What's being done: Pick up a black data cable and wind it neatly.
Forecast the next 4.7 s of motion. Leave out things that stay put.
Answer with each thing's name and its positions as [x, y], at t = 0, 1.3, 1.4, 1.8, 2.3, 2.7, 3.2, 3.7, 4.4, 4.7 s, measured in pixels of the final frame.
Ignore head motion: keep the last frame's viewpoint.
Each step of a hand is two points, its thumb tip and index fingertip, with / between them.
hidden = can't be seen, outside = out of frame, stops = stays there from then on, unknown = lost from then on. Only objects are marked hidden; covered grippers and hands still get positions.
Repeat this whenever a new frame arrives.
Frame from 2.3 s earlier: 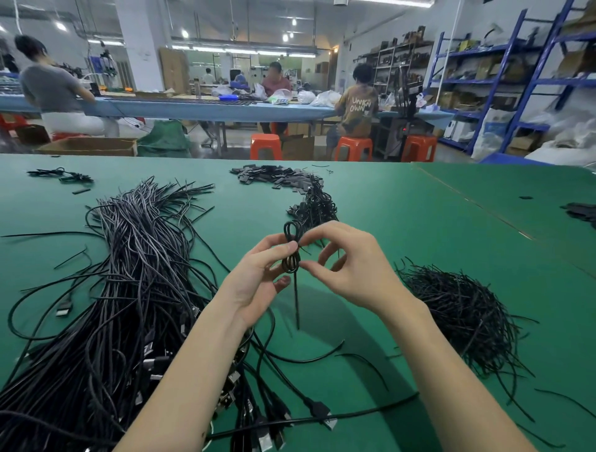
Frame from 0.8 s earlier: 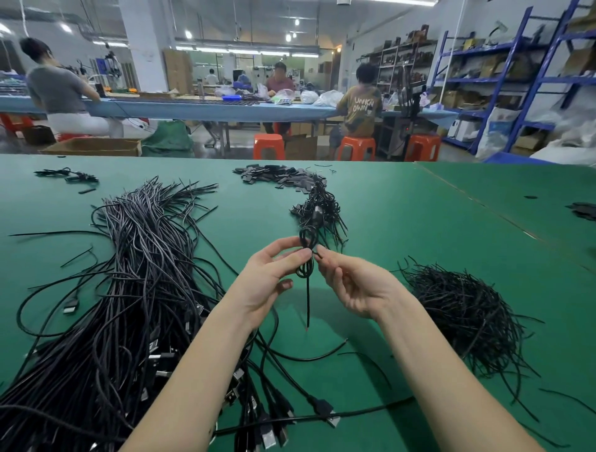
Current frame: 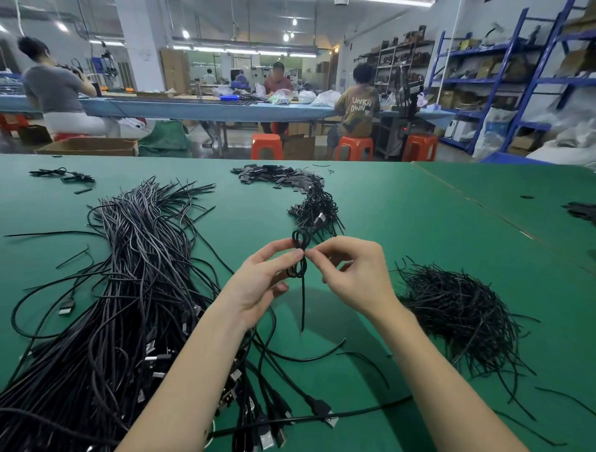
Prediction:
black data cable: [299, 255] [282, 216] [282, 217] [282, 221] stops
black data cable: hidden hidden hidden hidden [259, 320] [278, 281] [342, 298] [305, 284] [296, 264] [294, 271]
left hand: [303, 256]/[303, 245] [297, 282]/[284, 279] [296, 283]/[284, 279] [296, 284]/[284, 281] [267, 271]/[277, 282] [285, 248]/[294, 271] [281, 222]/[300, 236] [256, 206]/[289, 207] [278, 222]/[314, 236] [279, 218]/[320, 231]
right hand: [309, 250]/[311, 259] [286, 230]/[289, 232] [283, 236]/[288, 237] [286, 236]/[286, 213] [284, 333]/[266, 329] [294, 276]/[296, 274] [332, 240]/[333, 242] [314, 290]/[315, 312] [304, 273]/[305, 274] [317, 317]/[315, 322]

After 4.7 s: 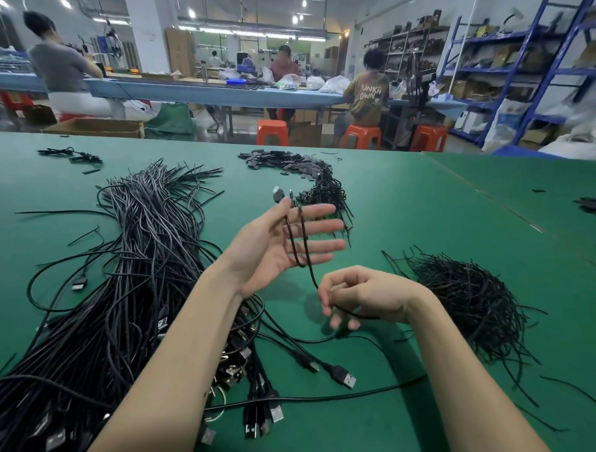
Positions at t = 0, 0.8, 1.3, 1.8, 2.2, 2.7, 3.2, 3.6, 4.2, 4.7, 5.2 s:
black data cable: [305, 253] [291, 236] [304, 230] [315, 255] [292, 234] [314, 245] [313, 237] [312, 228] [339, 232] [305, 240] [306, 243]
left hand: [292, 200]/[333, 215] [273, 204]/[306, 220] [288, 194]/[326, 204] [314, 230]/[333, 260] [277, 208]/[314, 214] [299, 212]/[296, 231] [307, 231]/[309, 240] [307, 237]/[315, 236] [328, 232]/[328, 239] [301, 233]/[296, 234] [304, 234]/[299, 235]
right hand: [326, 300]/[324, 304] [309, 269]/[309, 262] [305, 281]/[301, 285] [339, 228]/[332, 224] [307, 264]/[301, 263] [320, 240]/[314, 234] [322, 233]/[315, 227] [312, 220]/[312, 214] [336, 220]/[338, 231] [409, 268]/[402, 258] [376, 241]/[375, 240]

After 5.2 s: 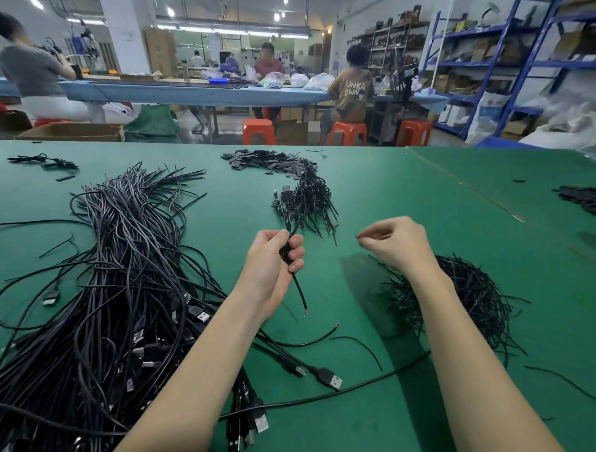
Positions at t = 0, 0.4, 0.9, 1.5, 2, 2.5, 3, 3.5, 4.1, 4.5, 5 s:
black data cable: [288, 244] [292, 240] [299, 235] [301, 232] [319, 236] [302, 237] [272, 240] [280, 233] [290, 229] [288, 234] [295, 233]
black twist tie: [359, 237] [289, 226] [301, 230] [312, 228] [326, 224] [296, 232] [271, 222] [283, 222] [298, 225] [296, 230] [302, 232]
left hand: [286, 235]/[280, 236] [290, 233]/[286, 234] [293, 229]/[289, 234] [296, 225]/[297, 224] [316, 237]/[308, 237] [299, 243]/[294, 236] [282, 233]/[280, 235] [279, 229]/[282, 223] [293, 225]/[291, 210] [293, 227]/[290, 214] [297, 232]/[294, 217]
right hand: [360, 238]/[358, 238] [297, 222]/[299, 221] [310, 229]/[308, 233] [314, 228]/[310, 233] [329, 240]/[328, 230] [286, 226]/[286, 223] [280, 227]/[275, 228] [287, 218]/[285, 218] [302, 225]/[300, 225] [300, 233]/[301, 228] [300, 237]/[307, 239]

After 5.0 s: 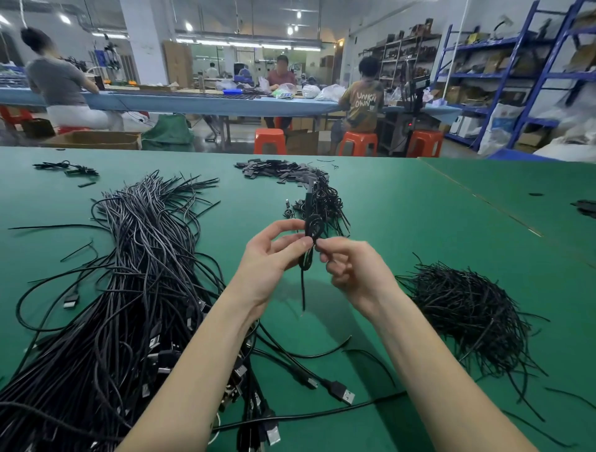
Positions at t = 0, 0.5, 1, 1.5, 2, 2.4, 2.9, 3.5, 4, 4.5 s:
black data cable: [308, 244] [303, 247] [308, 247] [309, 249] [307, 249] [308, 251] [307, 251] [306, 252] [305, 246] [290, 225]
left hand: [310, 243]/[308, 228] [305, 241]/[304, 229] [308, 244]/[306, 232] [310, 244]/[310, 230] [307, 243]/[308, 232] [308, 246]/[309, 235] [308, 244]/[309, 235] [308, 245]/[311, 233] [305, 243]/[301, 229] [291, 246]/[284, 244]
right hand: [313, 248]/[321, 250] [316, 251]/[314, 243] [316, 240]/[322, 237] [315, 253]/[318, 255] [314, 248]/[323, 254] [315, 247]/[322, 265] [319, 249]/[321, 248] [315, 261]/[317, 257] [309, 243]/[311, 256] [301, 245]/[301, 243]

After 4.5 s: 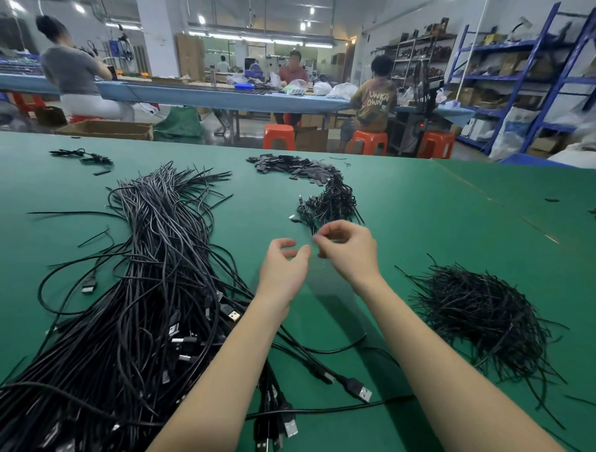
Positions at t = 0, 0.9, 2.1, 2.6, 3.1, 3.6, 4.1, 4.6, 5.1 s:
black data cable: [319, 363] [319, 363] [311, 339] [354, 291] [328, 248] [323, 263] [370, 284] [376, 276] [401, 220]
left hand: [306, 242]/[299, 239] [314, 246]/[308, 249] [339, 263]/[338, 262] [361, 271]/[344, 261] [328, 240]/[344, 258] [309, 221]/[319, 212] [289, 226]/[298, 219] [285, 224]/[295, 218] [363, 256]/[387, 278]
right hand: [317, 240]/[317, 239] [318, 220]/[310, 216] [309, 345]/[312, 338] [346, 294]/[353, 297] [366, 221]/[380, 199] [323, 282]/[315, 280] [372, 287]/[357, 299] [396, 275]/[404, 302] [415, 214]/[411, 211]

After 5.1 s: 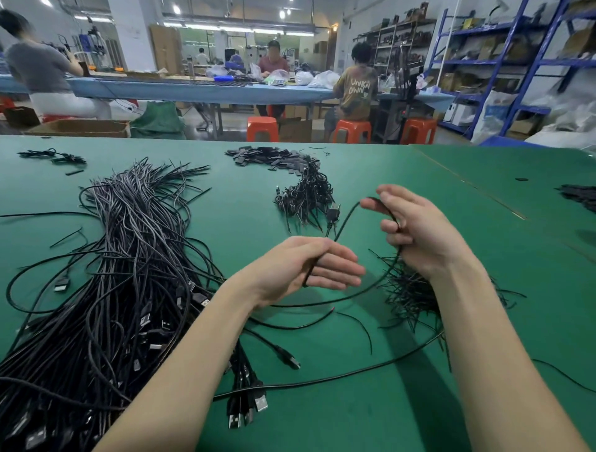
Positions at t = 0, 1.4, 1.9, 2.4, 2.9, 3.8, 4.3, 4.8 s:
black data cable: [365, 201] [290, 239] [302, 255] [287, 235] [308, 244] [312, 233] [321, 226] [300, 238]
left hand: [330, 238]/[353, 258] [268, 208]/[297, 202] [306, 231]/[330, 251] [278, 212]/[306, 211] [297, 216]/[298, 224] [312, 236]/[315, 239] [319, 235]/[321, 231] [291, 233]/[292, 236]
right hand: [378, 195]/[375, 193] [304, 257]/[295, 267] [348, 235]/[343, 223] [313, 259]/[302, 263] [319, 232]/[312, 232] [318, 227]/[315, 222] [316, 217]/[317, 220] [360, 244]/[355, 253]

